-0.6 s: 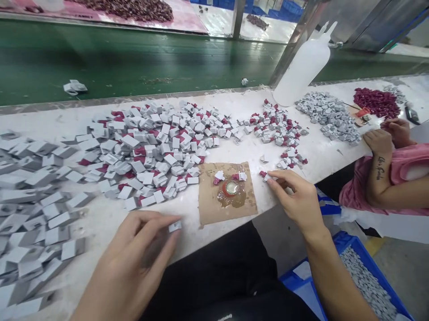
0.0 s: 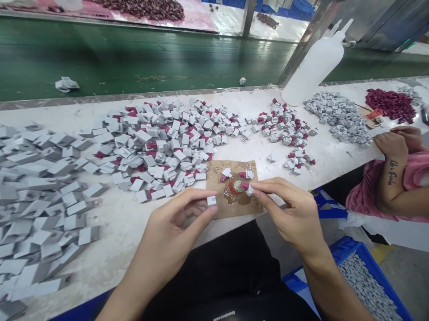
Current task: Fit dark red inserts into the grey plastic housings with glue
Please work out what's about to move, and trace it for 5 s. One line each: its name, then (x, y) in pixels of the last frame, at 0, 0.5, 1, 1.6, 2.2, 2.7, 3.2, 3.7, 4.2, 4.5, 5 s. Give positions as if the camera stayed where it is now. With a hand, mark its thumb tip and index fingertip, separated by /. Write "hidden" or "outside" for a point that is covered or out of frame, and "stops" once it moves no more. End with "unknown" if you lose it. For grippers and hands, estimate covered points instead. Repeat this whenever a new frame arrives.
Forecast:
dark red insert with grey end: (247, 188) (254, 186) (249, 192) (179, 73) (152, 73) (76, 73) stops
grey plastic housing: (212, 201) (234, 188) (239, 192) (176, 76) (148, 77) (69, 77) stops
dark red insert with grey end: (243, 81) (243, 81) (243, 81) (221, 75) (198, 68) (243, 252) (246, 215) (248, 191) (246, 189) (254, 186) (258, 188)
grey plastic housing: hidden hidden hidden hidden hidden hidden hidden (133, 234) (136, 239) (180, 225) (235, 192)
left hand: (218, 206)/(216, 197) (243, 191)/(240, 185) (249, 193)/(249, 190) (182, 78)/(176, 76) (205, 76)/(199, 83) (250, 283)/(240, 259) (60, 256)/(77, 236) (136, 233)/(138, 231) (138, 249)/(152, 230) (186, 227)/(185, 220) (245, 192)/(238, 183)
right hand: (254, 191)/(245, 189) (258, 187)/(256, 183) (251, 190)/(246, 187) (208, 84)/(208, 75) (196, 84)/(199, 62) (250, 264)/(244, 247) unknown

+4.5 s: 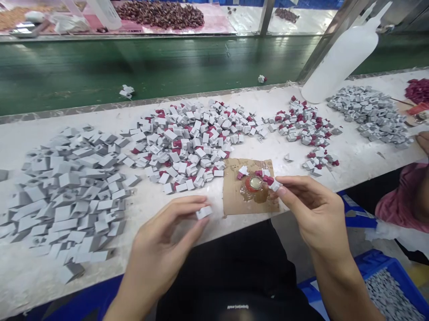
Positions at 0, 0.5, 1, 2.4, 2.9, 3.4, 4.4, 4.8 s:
dark red insert with grey end: (271, 183) (277, 185) (271, 186) hidden (170, 79) stops
grey plastic housing: (204, 212) (254, 186) (256, 186) hidden (165, 82) stops
dark red insert with grey end: (262, 79) (262, 79) (262, 79) (224, 71) (250, 118) (290, 191) (264, 183) (274, 183)
grey plastic housing: hidden hidden hidden hidden hidden (143, 191) (202, 215) (235, 192)
left hand: (207, 216)/(205, 210) (263, 188)/(256, 179) (261, 185)/(261, 180) unknown
right hand: (274, 186)/(273, 180) (278, 188)/(276, 179) (272, 188)/(270, 181) (222, 74)/(218, 70) unknown

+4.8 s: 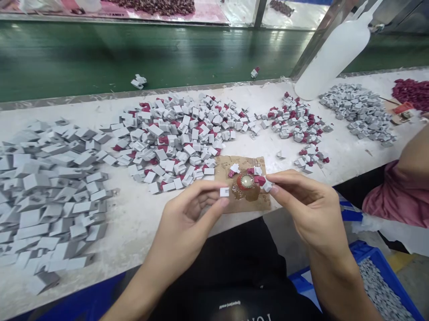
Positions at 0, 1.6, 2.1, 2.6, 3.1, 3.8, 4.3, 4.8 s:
dark red insert with grey end: (263, 183) hidden (137, 69) stops
grey plastic housing: (225, 192) hidden (129, 70) stops
dark red insert with grey end: (255, 72) (226, 71) (245, 91) (241, 232) (280, 195) (259, 181) (271, 178) (275, 179)
grey plastic housing: hidden hidden hidden hidden hidden (190, 206) (233, 183) (257, 177)
right hand: (266, 185)/(265, 179) (218, 73)/(217, 70) (244, 83)/(251, 91) (247, 228)/(236, 227) (284, 196)/(286, 188) (263, 185)/(260, 178) (273, 177)/(271, 167) (275, 179)/(275, 171)

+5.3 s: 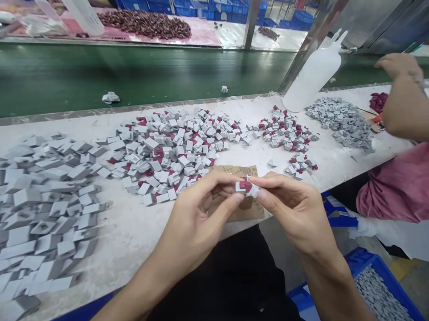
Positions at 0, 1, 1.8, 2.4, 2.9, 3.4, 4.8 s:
dark red insert with grey end: (250, 188) (203, 99) outside stops
grey plastic housing: (240, 187) (196, 93) (124, 96) stops
dark red insert with grey end: (225, 89) (217, 73) hidden hidden (254, 198) (244, 191) (244, 197)
grey plastic housing: hidden hidden hidden hidden (117, 240) (159, 235) (230, 196)
left hand: (242, 192)/(248, 188) (203, 84)/(203, 84) (76, 239)/(68, 221) (40, 233)/(41, 233) (133, 236)/(143, 227) (162, 239)/(166, 233) (243, 200)/(239, 192)
right hand: (250, 191)/(247, 184) (214, 68)/(210, 67) unknown

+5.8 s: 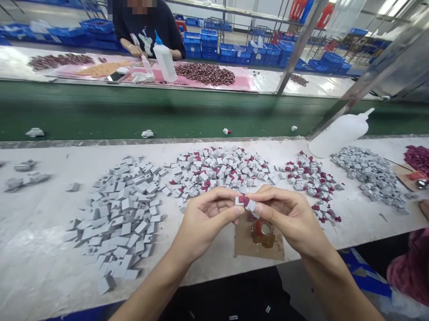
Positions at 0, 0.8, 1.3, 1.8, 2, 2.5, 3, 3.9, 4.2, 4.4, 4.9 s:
dark red insert with grey end: (247, 203) (210, 121) (218, 128) stops
grey plastic housing: (239, 202) (208, 123) (214, 130) stops
dark red insert with grey end: (227, 131) (219, 123) (243, 157) (283, 214) (279, 210) (281, 221) (291, 209) (276, 198) (239, 162) (227, 137) (242, 128)
grey plastic housing: hidden hidden hidden hidden (177, 178) (220, 234) (255, 208) (274, 191) (239, 157) (235, 153) (227, 147)
dark red insert with grey end: (294, 128) (294, 128) (294, 128) (294, 128) (294, 128) (294, 128) (294, 128) (294, 128) (294, 128) (226, 129) (275, 151)
left hand: (249, 213)/(244, 199) (218, 122)/(213, 122) (204, 143)/(199, 140) (154, 168)/(157, 167) (182, 184)/(177, 179) (218, 244)/(218, 234) (251, 218)/(249, 215) (267, 204)/(272, 202) (238, 163)/(237, 160) (225, 141)/(225, 137) (249, 118)/(243, 118)
right hand: (250, 206)/(246, 200) (213, 123)/(217, 120) unknown

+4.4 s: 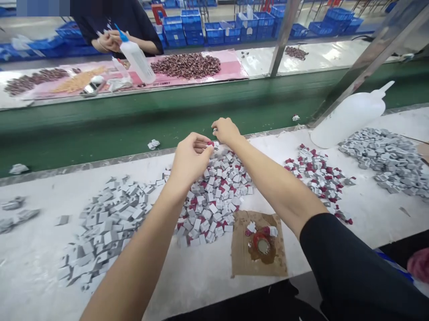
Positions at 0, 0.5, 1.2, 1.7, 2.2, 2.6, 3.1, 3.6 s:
dark red insert with grey end: (213, 144) (232, 126) (187, 161) stops
grey plastic housing: (212, 177) (200, 172) (183, 164) stops
dark red insert with grey end: (215, 130) (269, 149) (255, 263) (285, 253) (286, 254) (282, 251) (277, 253) (281, 249)
grey plastic housing: hidden hidden hidden hidden (154, 228) (194, 258) (205, 266) (243, 248)
left hand: (210, 149)/(210, 144) (238, 115)/(232, 114) (252, 257)/(260, 262) (138, 233)/(156, 215) (157, 230)/(158, 224) (196, 257)/(196, 250) (211, 273)/(208, 263) (251, 257)/(247, 247)
right hand: (216, 131)/(210, 126) (265, 144)/(264, 145) (257, 256)/(252, 242) (287, 260)/(283, 244) (287, 256)/(286, 247) (287, 253)/(283, 245) (282, 254)/(275, 246) (283, 251)/(278, 240)

